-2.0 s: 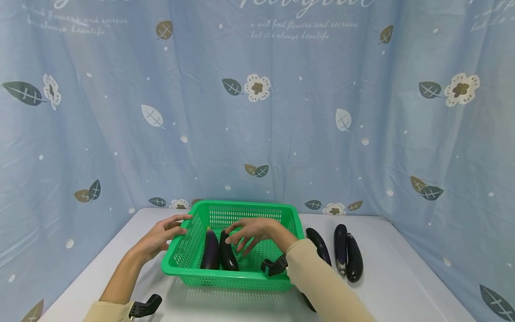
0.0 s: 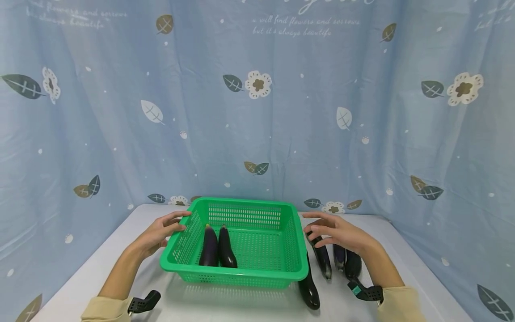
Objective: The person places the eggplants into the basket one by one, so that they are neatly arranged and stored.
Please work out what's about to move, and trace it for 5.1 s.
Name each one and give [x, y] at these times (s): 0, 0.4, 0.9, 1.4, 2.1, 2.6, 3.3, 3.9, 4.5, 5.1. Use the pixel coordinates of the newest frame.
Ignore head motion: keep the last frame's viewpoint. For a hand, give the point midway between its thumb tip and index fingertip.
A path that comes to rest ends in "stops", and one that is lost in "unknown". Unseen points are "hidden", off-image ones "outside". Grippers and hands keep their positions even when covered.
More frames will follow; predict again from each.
short dark eggplant: [353, 263] [353, 263] [353, 263] [353, 263] [353, 263] [353, 259] [358, 260] [358, 260] [362, 258] [362, 252]
right hand: [308, 223] [325, 226] [340, 228] [349, 235] [351, 245] [351, 248] [354, 250] [352, 251] [357, 249] [357, 242]

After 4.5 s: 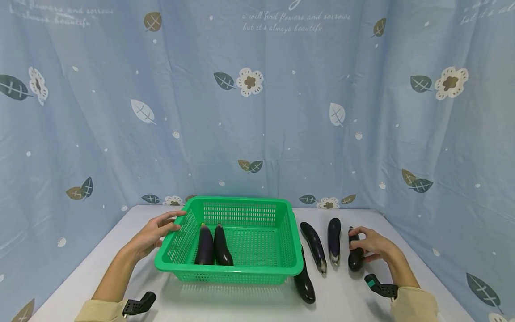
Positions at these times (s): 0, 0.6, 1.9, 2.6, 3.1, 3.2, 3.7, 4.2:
short dark eggplant: [356, 250] [355, 245] [343, 236] [336, 233] [328, 225] [324, 223] [309, 220] [293, 222]
right hand: [351, 242] [351, 235] [339, 227] [331, 224] [320, 217] [317, 215] [301, 211] [285, 212]

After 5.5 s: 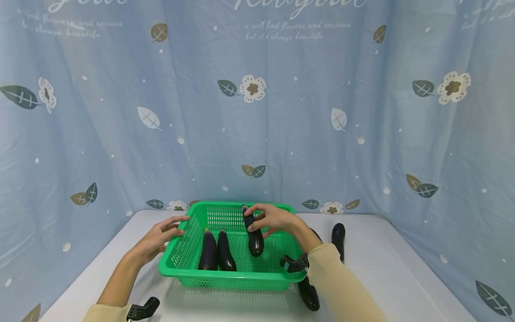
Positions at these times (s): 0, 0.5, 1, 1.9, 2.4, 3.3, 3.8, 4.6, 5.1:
short dark eggplant: [254, 233] [248, 235] [247, 240] [246, 250] [241, 252] [246, 251] stops
right hand: [245, 224] [239, 227] [238, 235] [238, 241] [237, 242] [238, 238] [242, 235] [270, 227] [299, 222]

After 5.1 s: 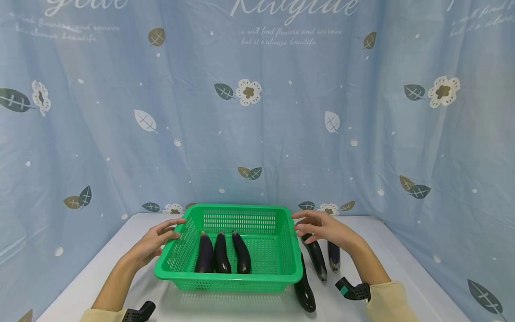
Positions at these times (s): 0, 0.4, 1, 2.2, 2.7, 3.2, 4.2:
right hand: [294, 223] [308, 226] [322, 228] [331, 237] [330, 238] stops

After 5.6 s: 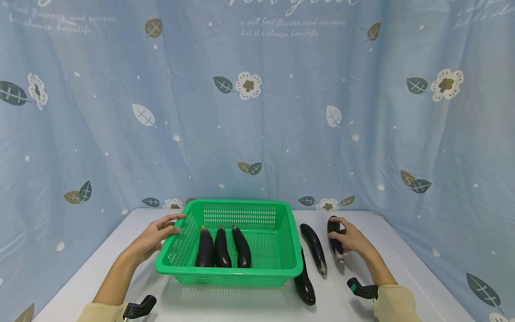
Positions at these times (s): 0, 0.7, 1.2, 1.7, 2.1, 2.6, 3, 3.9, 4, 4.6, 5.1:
dark eggplant with pale stem: [336, 240] [333, 233] [329, 229] [323, 225] [318, 220] [311, 215] [301, 215] [282, 219] [279, 220] [267, 226] [260, 226]
right hand: [330, 229] [328, 222] [323, 219] [318, 215] [312, 209] [305, 205] [295, 203] [274, 208] [271, 209] [259, 215] [251, 215]

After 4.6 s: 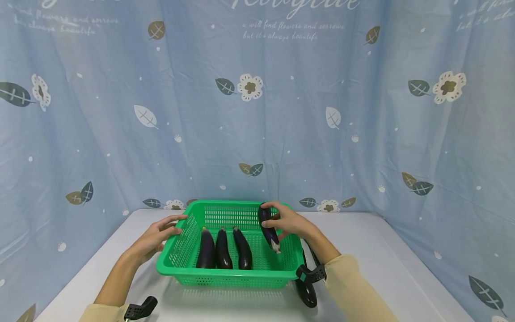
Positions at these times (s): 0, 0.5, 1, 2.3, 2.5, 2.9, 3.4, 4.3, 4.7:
dark eggplant with pale stem: [268, 227] [261, 227] [256, 230] [255, 241] [255, 240] [247, 246] stops
right hand: [260, 216] [252, 217] [246, 220] [245, 234] [244, 234] [244, 234] [243, 236] [248, 231] [258, 224]

